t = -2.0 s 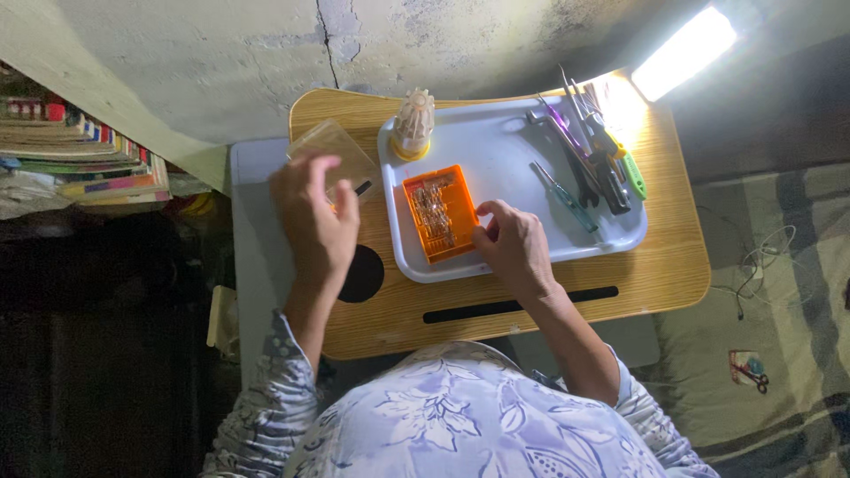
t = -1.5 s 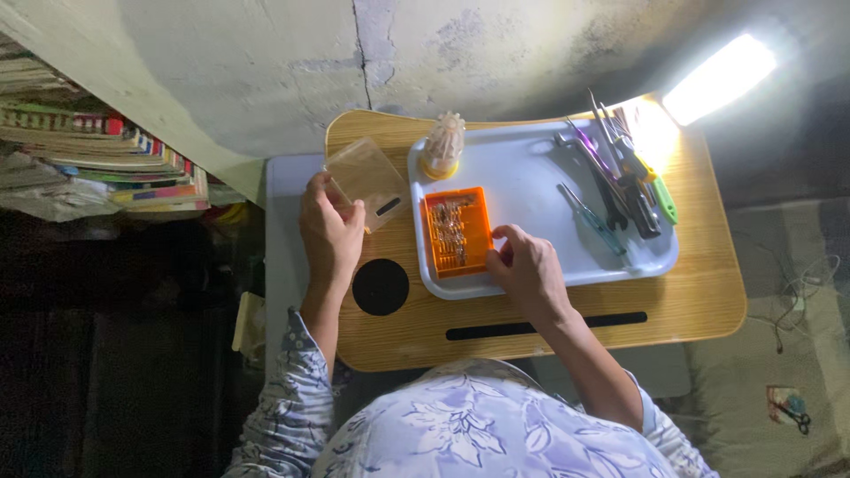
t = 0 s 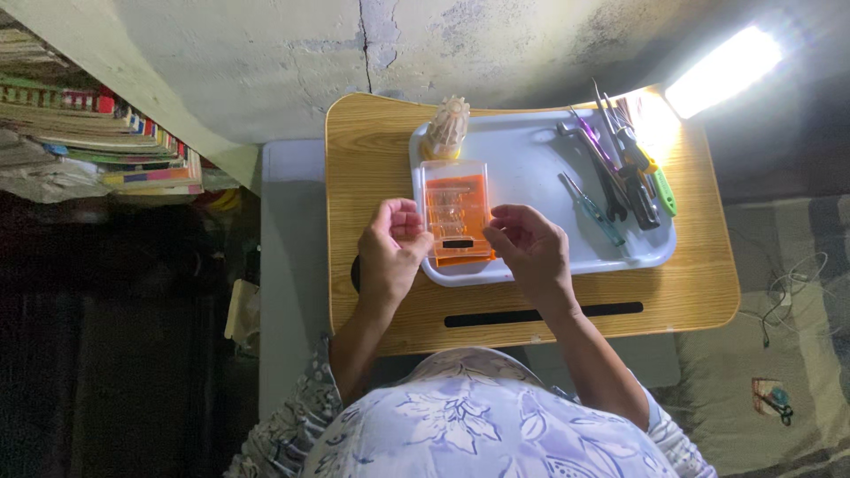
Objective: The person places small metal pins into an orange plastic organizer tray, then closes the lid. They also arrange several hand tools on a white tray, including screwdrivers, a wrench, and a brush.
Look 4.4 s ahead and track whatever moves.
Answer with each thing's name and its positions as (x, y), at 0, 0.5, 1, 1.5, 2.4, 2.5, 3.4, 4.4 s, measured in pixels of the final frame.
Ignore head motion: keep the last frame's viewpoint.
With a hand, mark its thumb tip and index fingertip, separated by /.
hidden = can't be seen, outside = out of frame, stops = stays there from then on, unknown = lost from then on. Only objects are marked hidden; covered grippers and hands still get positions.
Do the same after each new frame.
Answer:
clear plastic lid: (457, 208) (456, 215) (457, 216) (456, 215) (456, 218) (456, 216) (460, 212) (481, 211)
orange plastic organizer case: (460, 222) (460, 222) (460, 222) (460, 222) (456, 223) (456, 221) (459, 216) (479, 215)
left hand: (428, 233)/(416, 209) (435, 241)/(425, 222) (435, 252)/(426, 224) (437, 255)/(429, 226) (435, 227)/(423, 190) (434, 225)/(423, 183) (444, 241)/(426, 192) (450, 251)/(434, 208)
right hand: (488, 232)/(491, 214) (489, 234)/(489, 216) (490, 235)/(489, 218) (489, 239)/(489, 218) (483, 238)/(486, 203) (482, 237)/(487, 201) (480, 234)/(488, 200) (585, 212)/(595, 202)

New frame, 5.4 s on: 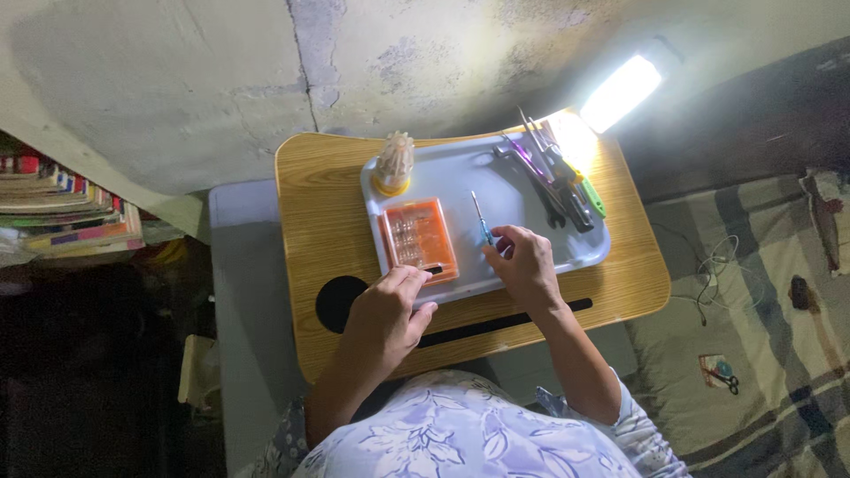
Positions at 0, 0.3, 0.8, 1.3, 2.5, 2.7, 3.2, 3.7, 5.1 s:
teal precision screwdriver: (486, 231) (466, 227) (473, 239) stops
purple precision screwdriver: (527, 162) (527, 162) (527, 162) (527, 162) (506, 189) (487, 229) (463, 228) (469, 232) (469, 232)
yellow and black screwdriver: (567, 169) (567, 169) (567, 169) (567, 169) (567, 169) (567, 169) (567, 169) (565, 162) (485, 233)
left hand: (435, 307)/(427, 276) (429, 313)/(425, 280) (437, 315)/(433, 283) (469, 317)/(461, 288) (476, 295)/(470, 272) (460, 279)/(454, 259) (465, 287)/(455, 270) (486, 296)/(476, 275) (465, 281)/(458, 265)
right hand: (486, 250)/(492, 233) (470, 241)/(475, 225) (478, 244)/(479, 233) (534, 203)/(537, 195) (490, 202)/(493, 182) (469, 230)/(475, 212) (451, 235)/(453, 222) (543, 178)/(547, 179) (476, 247)/(493, 251)

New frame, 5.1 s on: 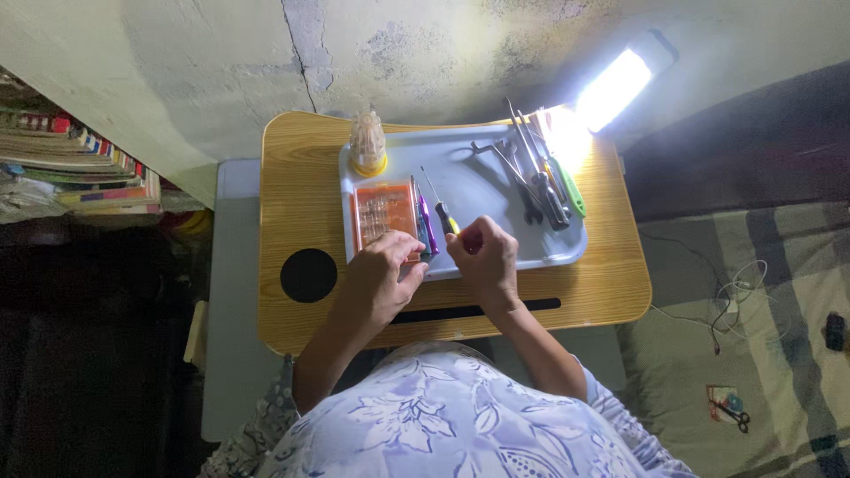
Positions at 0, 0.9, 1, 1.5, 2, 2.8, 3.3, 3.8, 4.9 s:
amber-handled screwdriver: (552, 179) (552, 179) (552, 179) (546, 166) (544, 175) (469, 214) (456, 217) stops
long black-handled screwdriver: (545, 189) (545, 189) (545, 189) (545, 189) (545, 189) (545, 189) (545, 189) (534, 189) (476, 217)
left hand: (426, 266)/(421, 250) (437, 272)/(433, 254) (438, 272)/(434, 254) (440, 273)/(435, 254) (444, 274)/(440, 256) (442, 276)/(437, 254) (442, 278)/(436, 254) (448, 280)/(442, 263) (445, 282)/(439, 265)
right hand: (449, 236)/(465, 241) (563, 190)/(562, 192) (557, 185)/(563, 182) (541, 177)/(545, 186) (541, 182)/(550, 177) (466, 229)/(473, 203) (458, 225)/(469, 209) (527, 198)/(539, 187) (470, 223)/(487, 210)

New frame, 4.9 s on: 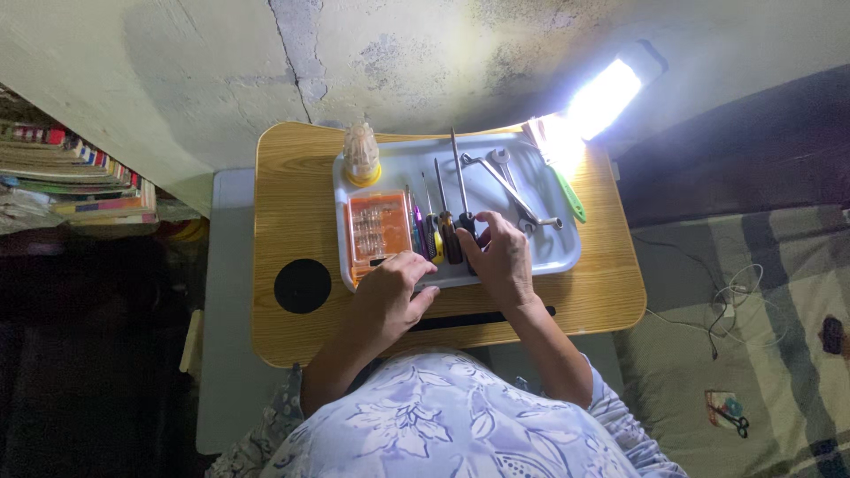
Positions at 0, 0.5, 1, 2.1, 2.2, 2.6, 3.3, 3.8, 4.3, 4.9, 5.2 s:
open-end steel wrench: (514, 189) (514, 189) (509, 178) (501, 190) (500, 189) (484, 203) (484, 214) stops
offset ring wrench: (511, 191) (511, 191) (505, 184) (526, 184) (526, 184) (526, 184) (515, 196) (507, 211) stops
green-handled paintbrush: (558, 174) (558, 174) (558, 174) (558, 174) (558, 174) (558, 174) (558, 174) (558, 174) (559, 179) (527, 200) (529, 204)
left hand: (437, 291)/(431, 274) (441, 293)/(433, 275) (446, 295)/(439, 277) (447, 299)/(442, 278) (446, 297)/(441, 277) (443, 296)/(440, 276) (443, 296)/(437, 280) (445, 297)/(439, 280) (444, 297)/(438, 279) (444, 293)/(438, 277) (387, 248)/(388, 233)
right hand: (462, 232)/(478, 219) (530, 216)/(541, 205) (507, 194)/(514, 193) (496, 202)/(505, 199) (493, 206)/(500, 199) (485, 226)/(488, 216) (512, 221)/(518, 216) (533, 200)/(547, 192) (554, 201)/(569, 193) (521, 216)/(531, 206) (543, 210)/(556, 197)

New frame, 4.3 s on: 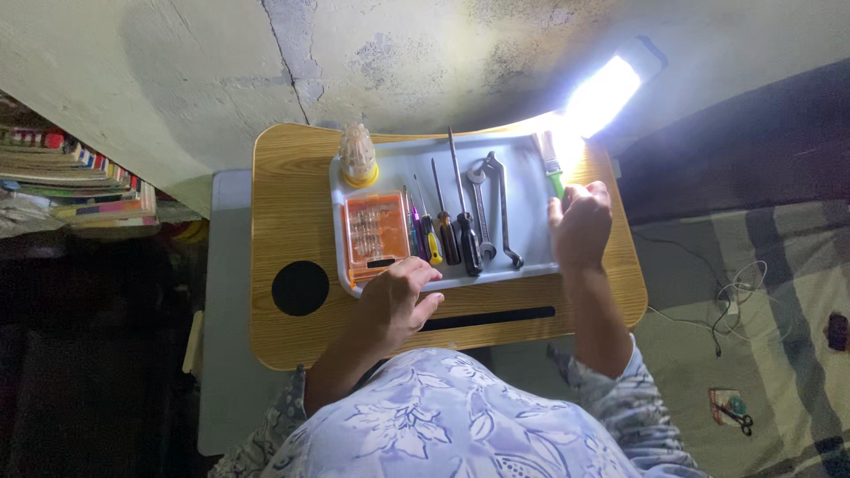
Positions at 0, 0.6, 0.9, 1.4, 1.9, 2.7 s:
green-handled paintbrush: (555, 178) (523, 199) stops
left hand: (443, 298)/(436, 280) (443, 294)/(437, 278) (384, 249)/(386, 234) (344, 232)/(331, 212) (354, 222)/(339, 203) (343, 241)/(325, 218)
right hand: (554, 199)/(569, 191) (521, 214)/(530, 204) (543, 208)/(555, 195) (567, 223)/(569, 199) (573, 225)/(578, 203) (545, 226)/(556, 205)

